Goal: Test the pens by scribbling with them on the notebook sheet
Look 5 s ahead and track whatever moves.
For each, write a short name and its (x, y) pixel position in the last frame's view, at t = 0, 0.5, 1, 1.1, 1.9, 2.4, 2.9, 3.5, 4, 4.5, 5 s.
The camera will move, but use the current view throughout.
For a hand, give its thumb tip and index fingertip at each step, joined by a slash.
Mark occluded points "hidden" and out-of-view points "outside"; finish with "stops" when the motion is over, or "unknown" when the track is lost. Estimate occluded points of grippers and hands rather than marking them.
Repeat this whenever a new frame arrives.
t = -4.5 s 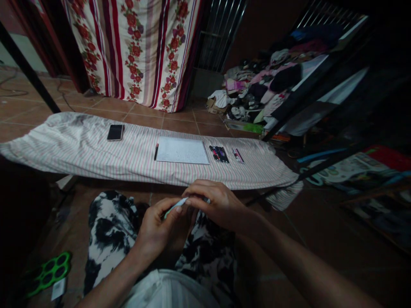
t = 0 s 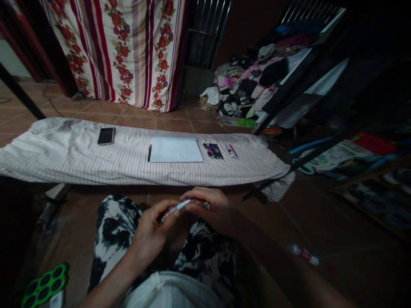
left hand: (181, 210)/(185, 208) (180, 214)/(184, 210) (180, 216)/(186, 205) (179, 214)/(184, 206) (177, 214)/(181, 206) (174, 210)/(176, 203) (174, 213)/(176, 205) (176, 215)/(180, 206) (177, 212)/(179, 208) (177, 215)/(176, 214) (174, 219)/(177, 217)
right hand: (186, 206)/(181, 203) (185, 207)/(185, 207) (185, 200)/(195, 214) (186, 198)/(191, 211) (182, 204)/(185, 210) (181, 201)/(179, 195) (180, 205)/(180, 206) (180, 198)/(190, 213) (185, 204)/(179, 200) (181, 210)/(180, 209) (180, 209)/(187, 218)

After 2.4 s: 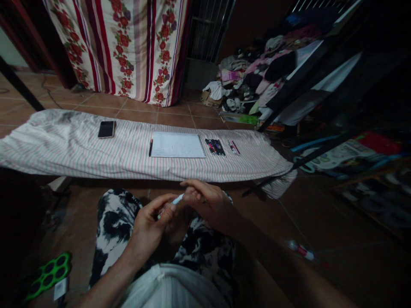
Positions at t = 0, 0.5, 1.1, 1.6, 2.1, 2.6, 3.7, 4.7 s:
left hand: (176, 205)/(178, 198) (176, 208)/(177, 200) (178, 209)/(182, 201) (180, 206)/(181, 203) (179, 210)/(178, 208) (176, 213)/(179, 211) (175, 212)/(184, 203) (176, 209)/(181, 208)
right hand: (183, 196)/(181, 190) (183, 200)/(182, 201) (183, 193)/(192, 208) (188, 199)/(182, 195) (184, 205)/(182, 204) (182, 204)/(189, 213) (183, 195)/(185, 215) (184, 204)/(183, 207)

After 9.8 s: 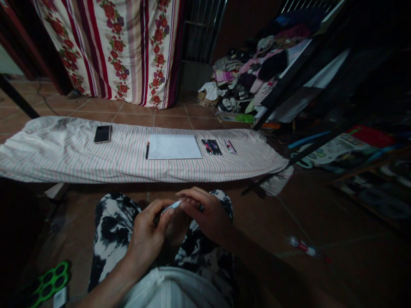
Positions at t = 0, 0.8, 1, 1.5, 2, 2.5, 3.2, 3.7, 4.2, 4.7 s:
right hand: (181, 203)/(177, 200) (181, 203)/(179, 204) (180, 202)/(181, 206) (181, 202)/(181, 205) (183, 203)/(181, 205) (182, 202)/(180, 203) (184, 202)/(182, 206) (183, 204)/(181, 207) (184, 202)/(185, 206) (183, 203)/(180, 202)

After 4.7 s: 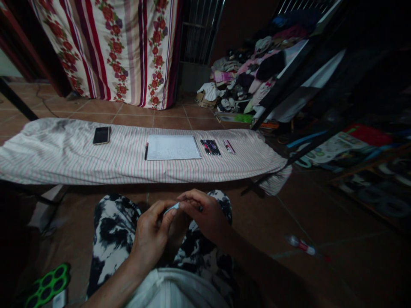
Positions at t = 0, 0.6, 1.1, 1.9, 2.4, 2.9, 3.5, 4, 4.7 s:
white and light blue pen: (171, 209) (172, 208) (174, 207) (171, 198) (175, 200) (175, 198) (187, 192) (221, 155) (214, 151)
left hand: (175, 209)/(179, 207) (174, 209)/(179, 206) (174, 209)/(180, 207) (165, 204)/(170, 208) (179, 203)/(178, 203) (180, 199)/(178, 197) (189, 187)/(189, 189) (191, 186)/(193, 186) (197, 164)/(201, 159)
right hand: (181, 203)/(178, 202) (181, 203)/(179, 204) (182, 202)/(179, 203) (181, 189)/(181, 190) (191, 198)/(185, 183) (183, 212)/(174, 199) (191, 201)/(181, 189) (215, 152)/(219, 155) (208, 146)/(207, 149)

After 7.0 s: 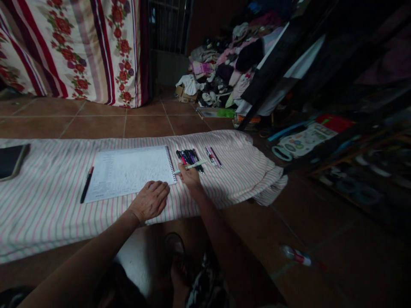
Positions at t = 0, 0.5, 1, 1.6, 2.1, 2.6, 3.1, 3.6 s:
white and light blue pen: (206, 163) (229, 149) (221, 158) (216, 154) stops
black pen with red cap: (87, 185) (87, 185) (87, 185) (87, 185) (87, 185) (85, 177) (59, 197) outside
left hand: (166, 198)/(171, 190) (166, 200)/(171, 190) (166, 199)/(171, 190) (166, 200)/(171, 190) (139, 190)/(142, 180) (87, 180)/(86, 181) (65, 192)/(72, 193) outside/(59, 307)

